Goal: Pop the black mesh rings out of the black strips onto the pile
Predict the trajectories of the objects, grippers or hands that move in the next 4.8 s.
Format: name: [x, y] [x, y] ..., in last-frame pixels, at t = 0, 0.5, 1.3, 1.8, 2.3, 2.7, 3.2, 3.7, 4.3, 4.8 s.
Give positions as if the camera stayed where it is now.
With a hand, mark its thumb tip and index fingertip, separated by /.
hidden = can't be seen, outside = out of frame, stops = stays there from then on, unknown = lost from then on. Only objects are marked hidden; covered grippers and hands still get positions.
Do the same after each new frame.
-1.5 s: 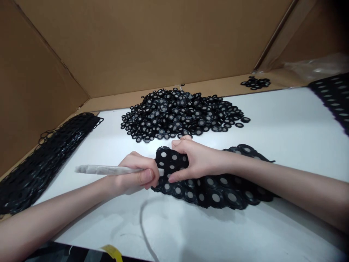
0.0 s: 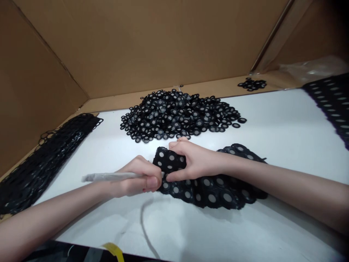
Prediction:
white translucent stick tool: [122, 176] [120, 174] [121, 168] [125, 170] [125, 160] [117, 150] [122, 163] [125, 161] [118, 158] [120, 162]
left hand: [162, 179]/[149, 195] [157, 174]/[152, 190] [158, 174]/[146, 193] [158, 186]/[144, 201] [149, 167]/[140, 186] [148, 148]/[144, 163] [157, 156]/[152, 171] [159, 162]/[149, 176] [153, 157]/[148, 172] [156, 165]/[145, 181]
right hand: [166, 182]/[179, 166] [165, 185]/[174, 167] [167, 185]/[177, 170] [167, 186]/[176, 173] [164, 186]/[172, 168] [162, 156]/[168, 159] [165, 158]/[170, 160] [165, 158]/[171, 160] [162, 165]/[168, 162] [162, 167]/[170, 165]

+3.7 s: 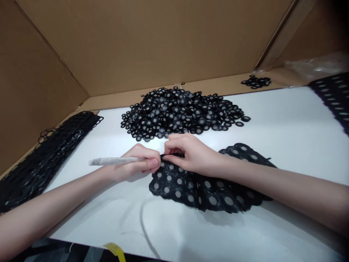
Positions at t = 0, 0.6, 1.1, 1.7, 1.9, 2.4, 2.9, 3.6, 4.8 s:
white translucent stick tool: [125, 161] [120, 158] [121, 161] [118, 169] [119, 171] [119, 166] [123, 162] [119, 162] [114, 170]
left hand: [160, 161]/[150, 176] [154, 157]/[149, 172] [157, 164]/[146, 181] [155, 165]/[152, 179] [154, 164]/[152, 178] [158, 164]/[148, 180] [157, 171]/[142, 187] [153, 163]/[144, 181] [152, 174]/[144, 191]
right hand: [166, 157]/[172, 160] [163, 165]/[169, 161] [163, 167]/[171, 164] [161, 172]/[172, 165] [162, 172]/[180, 163] [161, 171]/[180, 162] [163, 170]/[179, 163] [162, 170]/[178, 165] [162, 179]/[174, 171]

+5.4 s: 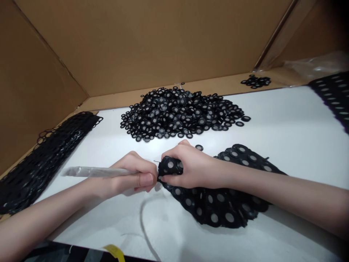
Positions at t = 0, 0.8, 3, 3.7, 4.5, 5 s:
white translucent stick tool: [110, 172] [107, 144] [106, 133] stops
black strip of mesh rings: [217, 192] [218, 193] [192, 184] [163, 140] [165, 148] [165, 150]
left hand: [158, 177]/[144, 194] [136, 153]/[135, 164] [192, 137]/[213, 110] [164, 101]/[169, 77] [192, 116]/[191, 115] [192, 121]/[191, 119]

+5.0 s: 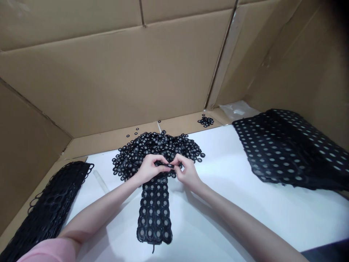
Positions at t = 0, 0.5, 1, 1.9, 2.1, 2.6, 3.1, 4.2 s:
small black mesh ring: hidden hidden hidden [172, 157] [171, 152] [174, 132] [163, 133] [162, 133]
left hand: [171, 169]/[170, 167] [168, 168]/[165, 167] [174, 173]/[173, 169] [167, 165]/[164, 162] [165, 166]/[162, 170] [160, 168]/[156, 170] [158, 158]/[159, 161] [160, 168]/[159, 156]
right hand: [176, 166]/[174, 167] [172, 165]/[171, 161] [170, 164]/[167, 166] [176, 153]/[172, 159] [173, 149]/[170, 153] [173, 130]/[170, 134] [165, 135]/[162, 137] [144, 163]/[142, 158]

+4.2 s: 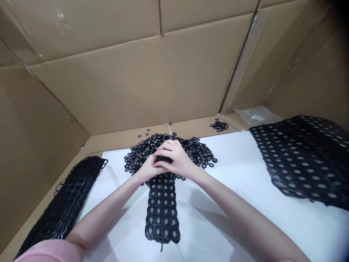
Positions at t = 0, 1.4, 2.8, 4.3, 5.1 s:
left hand: [171, 168]/[169, 157] [175, 175]/[175, 160] [174, 176]/[176, 162] [168, 163]/[153, 166] [168, 162]/[154, 168]
right hand: [156, 161]/[154, 156] [160, 164]/[159, 164] [158, 163]/[153, 164] [161, 155]/[159, 161] [159, 156]/[157, 161]

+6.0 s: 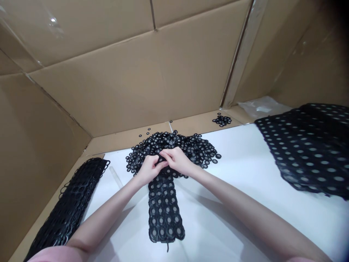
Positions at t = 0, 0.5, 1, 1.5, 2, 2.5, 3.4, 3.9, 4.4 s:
small black mesh ring: hidden hidden [160, 154] [167, 150] [174, 133] hidden hidden hidden hidden
left hand: [170, 161]/[155, 167] [168, 161]/[164, 165] [168, 162]/[163, 167] [168, 163]/[164, 168] [174, 170]/[176, 168] [169, 163]/[167, 164] [168, 164]/[166, 163] [166, 162]/[162, 165] [168, 165]/[163, 169]
right hand: [161, 152]/[168, 162] [161, 155]/[158, 158] [164, 152]/[160, 156] [169, 146]/[167, 152] [176, 137]/[175, 138] [163, 149]/[165, 154] [163, 157]/[162, 162] [159, 157]/[158, 150] [163, 155]/[160, 160]

